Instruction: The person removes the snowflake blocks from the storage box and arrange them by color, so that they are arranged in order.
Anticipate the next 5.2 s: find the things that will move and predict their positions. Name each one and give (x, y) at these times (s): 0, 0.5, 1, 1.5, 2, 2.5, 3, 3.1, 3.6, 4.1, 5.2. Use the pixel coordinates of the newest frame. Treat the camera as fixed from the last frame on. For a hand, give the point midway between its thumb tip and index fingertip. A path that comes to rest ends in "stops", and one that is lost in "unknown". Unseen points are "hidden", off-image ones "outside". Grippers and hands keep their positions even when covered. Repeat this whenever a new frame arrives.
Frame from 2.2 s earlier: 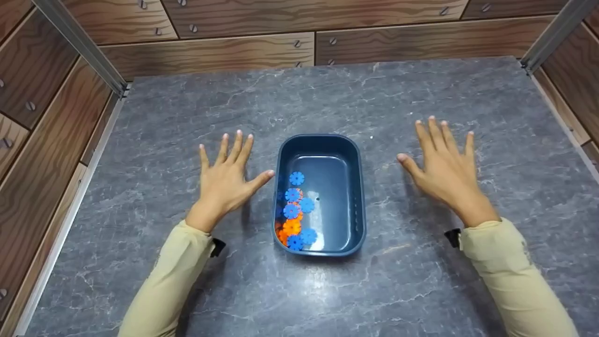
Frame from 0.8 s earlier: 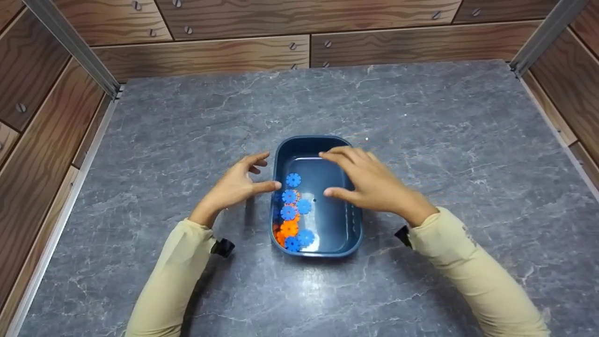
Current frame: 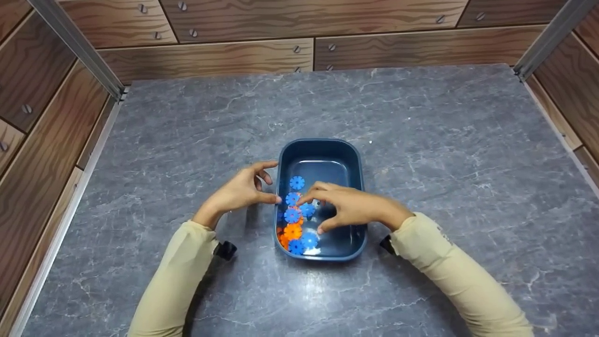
blue snowflake block: (310, 241) (310, 241) (310, 241) (310, 241) (310, 241) (310, 240) (310, 234) (310, 231) (328, 195) (358, 167) (377, 161)
right hand: (315, 221) (315, 239) (315, 243) (318, 244) (319, 243) (321, 244) (320, 237) (319, 234) (337, 199) (366, 173) (386, 167)

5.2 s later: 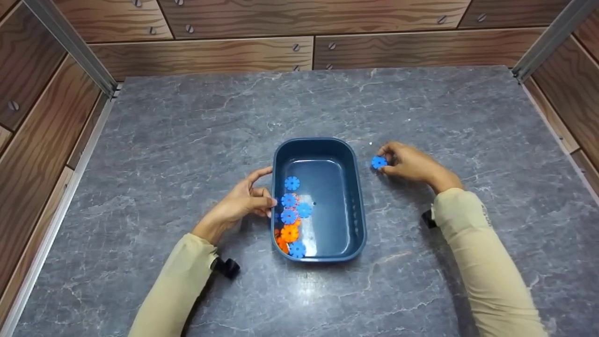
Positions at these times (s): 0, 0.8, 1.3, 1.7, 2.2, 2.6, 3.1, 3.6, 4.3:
right hand: (386, 169) (383, 171) (383, 170) (383, 168) (388, 158) (374, 157) (354, 164) (334, 175) (309, 188)

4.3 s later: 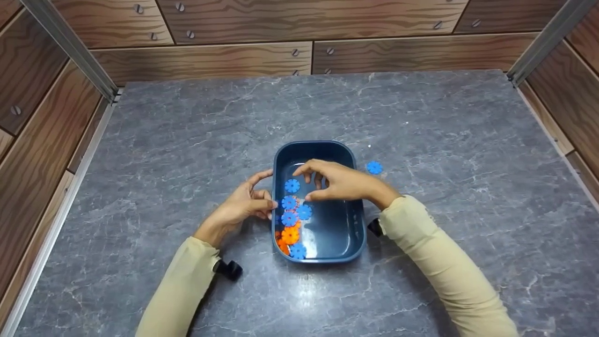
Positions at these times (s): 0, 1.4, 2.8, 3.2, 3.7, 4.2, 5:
blue snowflake block: (304, 213) (304, 213) (304, 214) (304, 214) (306, 213) (307, 202) (331, 174)
right hand: (310, 191) (309, 211) (314, 216) (313, 217) (315, 216) (316, 205) (339, 179)

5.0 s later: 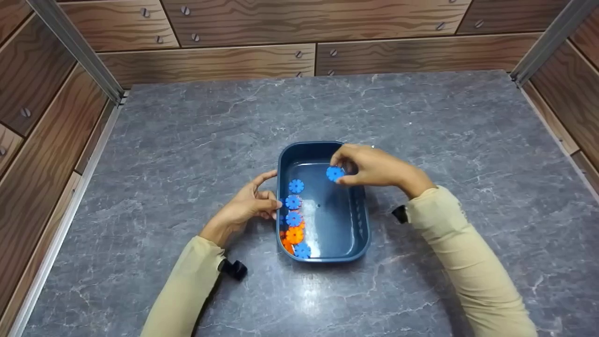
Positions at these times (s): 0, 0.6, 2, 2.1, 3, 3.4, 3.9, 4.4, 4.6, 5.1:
blue snowflake block: (335, 174) (363, 157) (401, 156) (400, 158) (398, 167) stops
right hand: (343, 179) (373, 163) (407, 162) (406, 164) (405, 172) (403, 173) (404, 173) (403, 173) (403, 172) (405, 159)

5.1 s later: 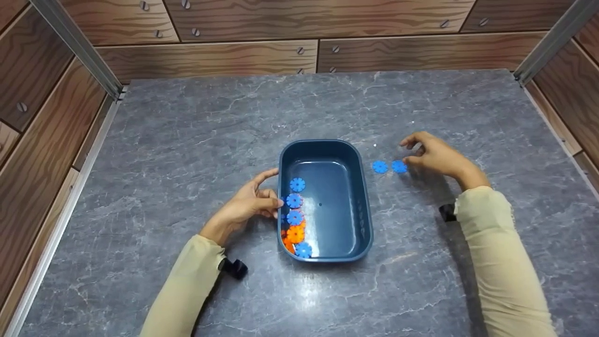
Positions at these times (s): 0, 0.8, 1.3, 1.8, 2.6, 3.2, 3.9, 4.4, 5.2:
right hand: (407, 159) (389, 150) (367, 162) (341, 178) (314, 204) (307, 215) (305, 221) stops

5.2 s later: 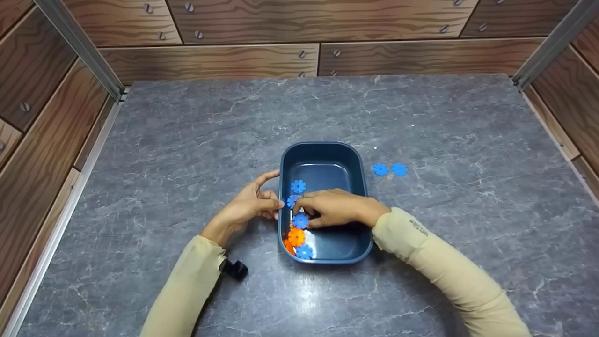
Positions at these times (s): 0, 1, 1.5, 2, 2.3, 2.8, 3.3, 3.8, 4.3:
blue snowflake block: (300, 221) (304, 213) (321, 190) (344, 164) (358, 157) (382, 148) (402, 153) (415, 158) (421, 163)
right hand: (309, 225) (312, 217) (328, 195) (352, 172) (365, 165) (387, 156) (407, 160) (420, 165) (426, 170)

